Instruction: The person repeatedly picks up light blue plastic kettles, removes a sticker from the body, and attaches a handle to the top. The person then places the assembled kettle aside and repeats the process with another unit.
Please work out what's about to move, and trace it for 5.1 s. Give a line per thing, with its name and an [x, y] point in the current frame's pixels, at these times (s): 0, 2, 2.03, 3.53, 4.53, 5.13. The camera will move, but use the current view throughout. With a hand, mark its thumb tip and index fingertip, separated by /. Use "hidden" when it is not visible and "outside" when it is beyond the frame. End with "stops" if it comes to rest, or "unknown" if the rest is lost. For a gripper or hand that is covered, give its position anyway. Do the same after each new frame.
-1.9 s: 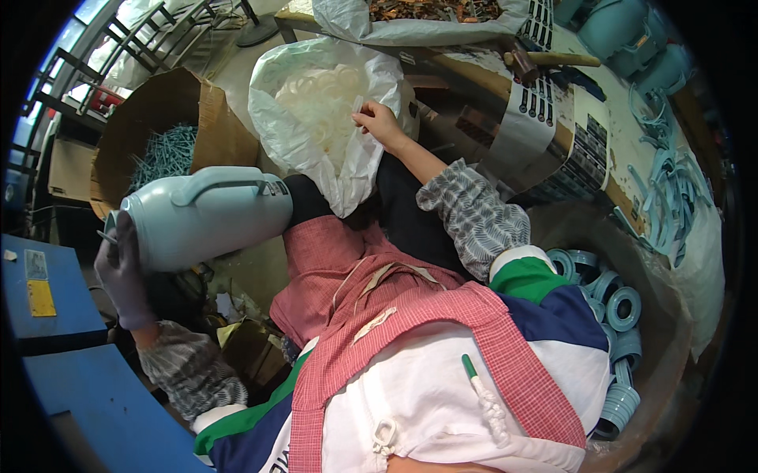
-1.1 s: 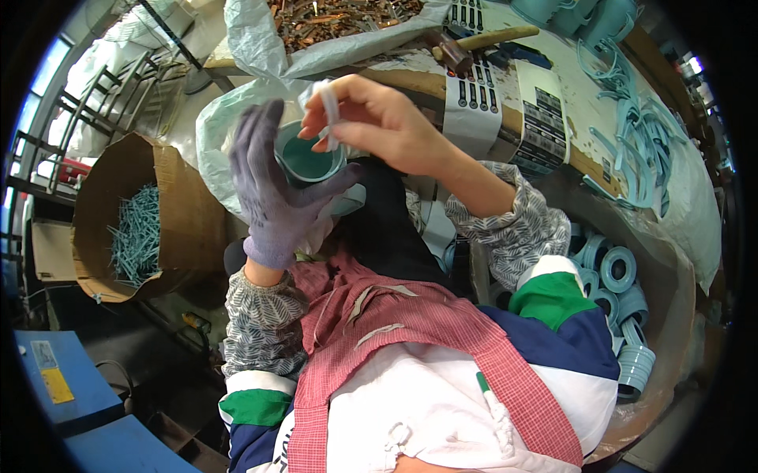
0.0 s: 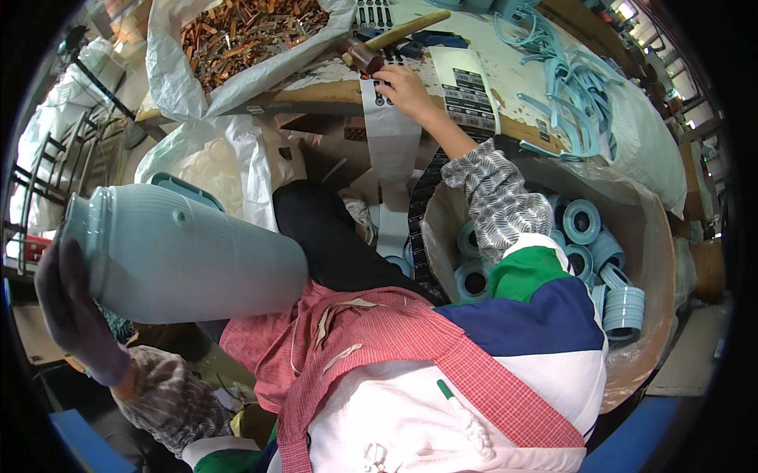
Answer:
light blue kettle body: [184, 258] [239, 279] [239, 281] [304, 310] [303, 322] [312, 316]
left hand: [70, 261]/[61, 234] [195, 263]/[190, 242] [194, 262]/[190, 242] [250, 347]/[225, 322] [253, 307]/[254, 292] [250, 295]/[254, 293]
right hand: [378, 83]/[375, 75] [223, 269]/[227, 266] [224, 266]/[228, 263] [221, 266]/[219, 257] [263, 279]/[251, 275] [264, 287]/[260, 280]

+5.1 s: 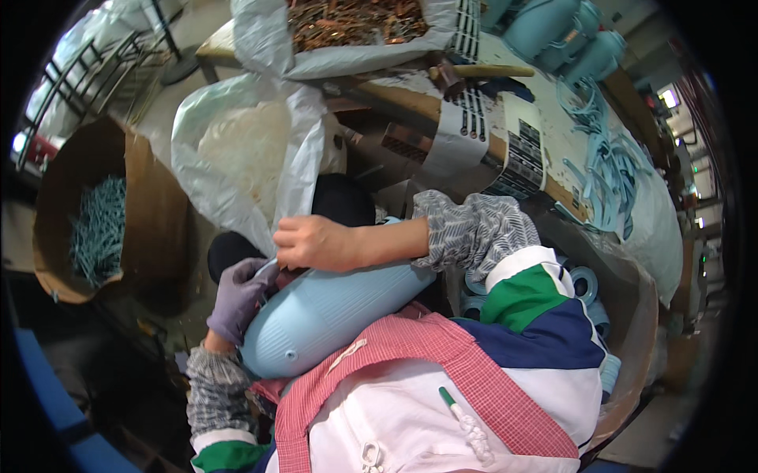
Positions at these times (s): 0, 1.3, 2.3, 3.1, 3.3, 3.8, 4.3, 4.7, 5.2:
light blue kettle body: [332, 310] [294, 299] [417, 175] [401, 170] [383, 156] [370, 147] [346, 197] [307, 288] [318, 279]
copper nameplate: hidden hidden [421, 102] [408, 104] [385, 87] [358, 83] hidden hidden hidden
wooden-handled mallet: [474, 72] [474, 72] [485, 72] [434, 48] [463, 68] stops
light blue round base cap: hidden hidden hidden hidden hidden [482, 277] [497, 179] hidden hidden
left hand: [275, 270]/[277, 269] [308, 353]/[275, 319] [298, 116]/[305, 109] [297, 91]/[299, 87] [280, 89]/[280, 86] [268, 124]/[269, 111] [235, 216]/[251, 213] [151, 337]/[140, 298] [200, 289]/[187, 237]
right hand: [294, 267]/[294, 259] [307, 335]/[310, 323] [453, 87]/[444, 75] [429, 61]/[419, 39] [506, 77]/[507, 71] [480, 292]/[475, 284] [481, 227]/[502, 196] [347, 206]/[338, 211] [596, 215]/[611, 229]

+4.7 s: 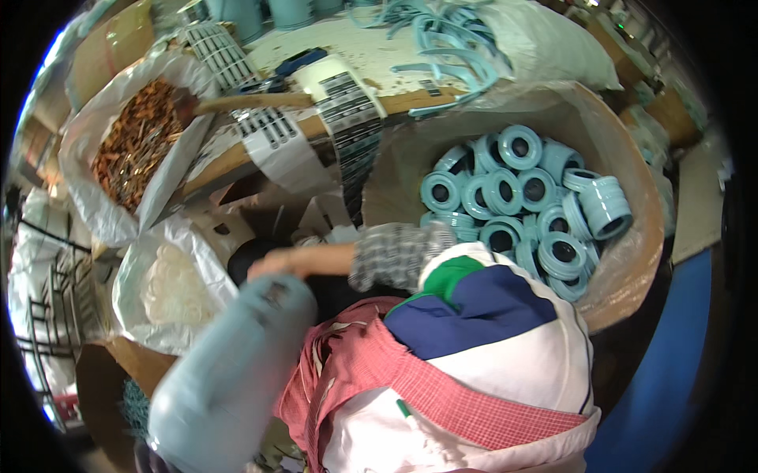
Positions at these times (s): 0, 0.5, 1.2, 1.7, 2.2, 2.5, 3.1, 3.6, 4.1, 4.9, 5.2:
light blue kettle body: [231, 372] [236, 361] [268, 351] [281, 386] [296, 377] [223, 389] [343, 1] hidden hidden hidden hidden
light blue kettle body: hidden hidden hidden hidden hidden hidden hidden hidden [399, 447] [218, 460] [242, 327]
black barcode label: hidden hidden hidden hidden hidden hidden hidden hidden hidden [233, 318] [286, 341]
light blue arched carry handle: hidden [463, 79] [233, 167] [173, 300] [177, 313] [65, 404] hidden hidden hidden hidden hidden
left hand: [169, 456]/[148, 438] [171, 415]/[147, 394] [311, 386]/[307, 392] [217, 387]/[217, 370] [246, 387]/[236, 373] [152, 410]/[142, 385] [170, 368]/[164, 358] [212, 414]/[202, 406] [402, 455]/[403, 460] [288, 445]/[288, 450] [313, 319]/[301, 312]
right hand: [252, 278]/[253, 286] [470, 81]/[497, 79] [264, 196]/[248, 210] [252, 319]/[233, 313] [249, 317]/[241, 324] [174, 320]/[153, 313] outside [337, 86]/[328, 80] [348, 51]/[348, 45] [219, 306]/[194, 301] [274, 336]/[250, 320]

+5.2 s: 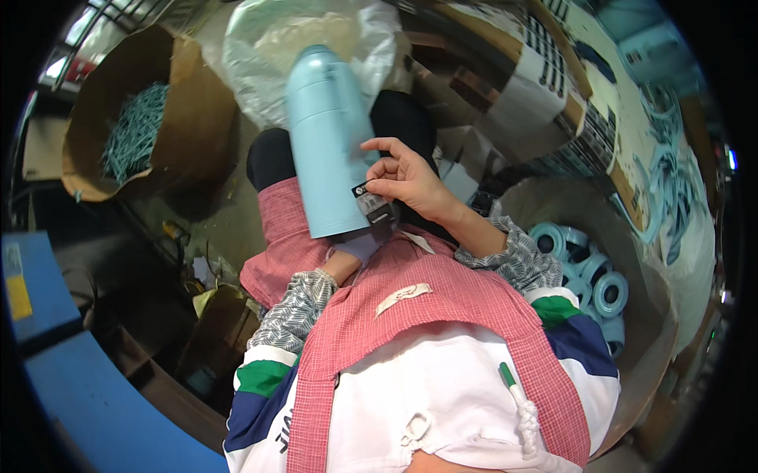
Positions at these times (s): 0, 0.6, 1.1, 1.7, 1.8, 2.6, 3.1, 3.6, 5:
light blue kettle body: [332, 144] [332, 146] [330, 151] [180, 191] [179, 194] [353, 75] [397, 95] [384, 133] [299, 161]
black barcode label: [373, 203] [364, 209] [363, 207] [294, 184] [292, 186] hidden hidden hidden hidden
left hand: [394, 209]/[393, 192] [390, 260]/[399, 242] [302, 43]/[289, 46] [84, 217]/[83, 196] [88, 218]/[92, 207] [347, 57]/outside [419, 115]/[408, 30] [358, 145]/[390, 96] [252, 118]/[253, 93]
right hand: [370, 188]/[363, 151] [363, 197]/[369, 172] [362, 197]/[369, 174] [333, 57]/[334, 55] [331, 60]/[333, 57] [490, 19]/[459, 20] [417, 91]/[406, 83] [418, 147]/[404, 140] [285, 133]/[291, 131]

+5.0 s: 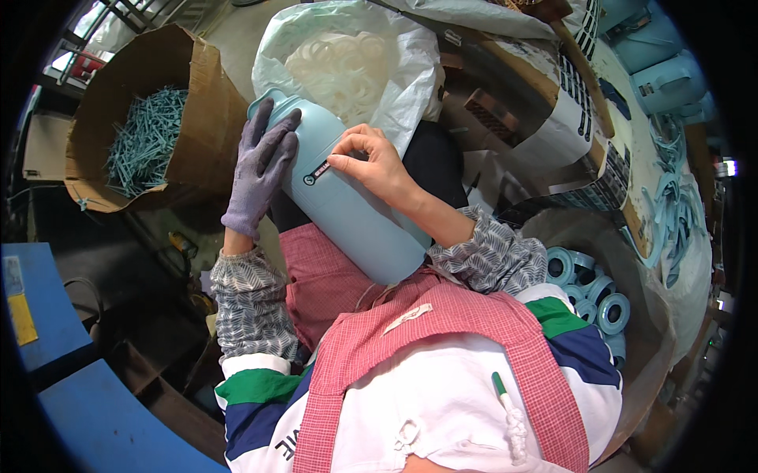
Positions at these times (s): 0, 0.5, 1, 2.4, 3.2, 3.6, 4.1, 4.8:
light blue kettle body: [343, 195] [340, 207] [330, 277] [402, 266] [415, 234] [406, 248] [383, 241] [388, 243]
narrow black logo sticker: [319, 171] [301, 175] hidden hidden hidden hidden hidden hidden
black barcode label: hidden hidden hidden hidden [501, 255] [496, 266] [491, 271] hidden
copper nameplate: hidden hidden hidden hidden hidden hidden [388, 264] [401, 286]
left hand: [294, 145]/[294, 117] [305, 114]/[296, 103] [274, 249]/[273, 243] [357, 218]/[360, 207] [369, 282]/[369, 247] [376, 306]/[371, 274] [380, 306]/[360, 273] [381, 313]/[383, 277]
right hand: [330, 165]/[334, 162] [312, 163]/[323, 149] outside [385, 203]/[385, 195] outside outside [404, 273]/[396, 259] [417, 302]/[408, 288]

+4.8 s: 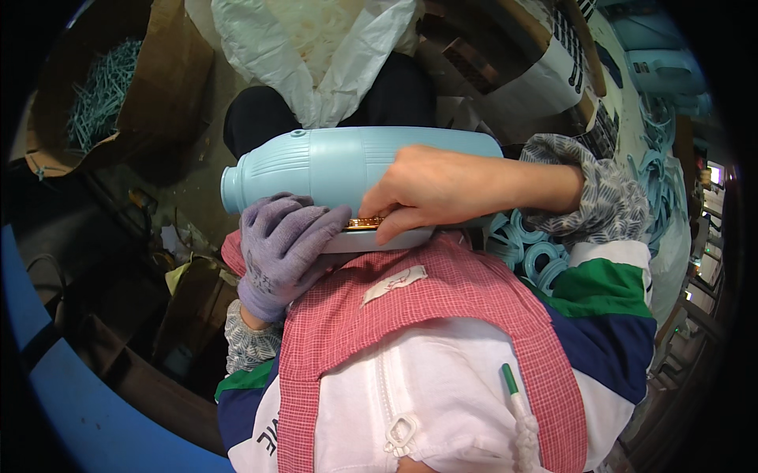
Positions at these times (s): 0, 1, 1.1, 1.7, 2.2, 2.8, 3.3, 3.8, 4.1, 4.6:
light blue kettle body: [349, 171] [361, 172] [359, 173] [406, 159] [502, 67] [476, 70] [451, 43] [370, 47] [295, 66] [299, 118]
copper nameplate: hidden hidden hidden hidden [532, 13] outside outside outside [243, 8] hidden
wooden-handled mallet: [583, 33] hidden hidden hidden outside [560, 21] [595, 31] stops
light blue round base cap: hidden hidden hidden hidden hidden hidden hidden [525, 201] [468, 242] [504, 88]
left hand: [341, 255]/[343, 211] [356, 249]/[342, 212] [355, 248]/[341, 210] [358, 215]/[363, 167] outside outside outside [230, 34]/[239, 20] [147, 104]/[173, 92] [181, 163]/[203, 151]
right hand: [383, 241]/[373, 226] [395, 233]/[387, 219] [390, 241]/[384, 224] [405, 214]/[408, 178] outside [558, 17]/outside [575, 173]/[573, 169] [547, 207]/[545, 198] [477, 274]/[462, 236] [479, 153]/[512, 106]

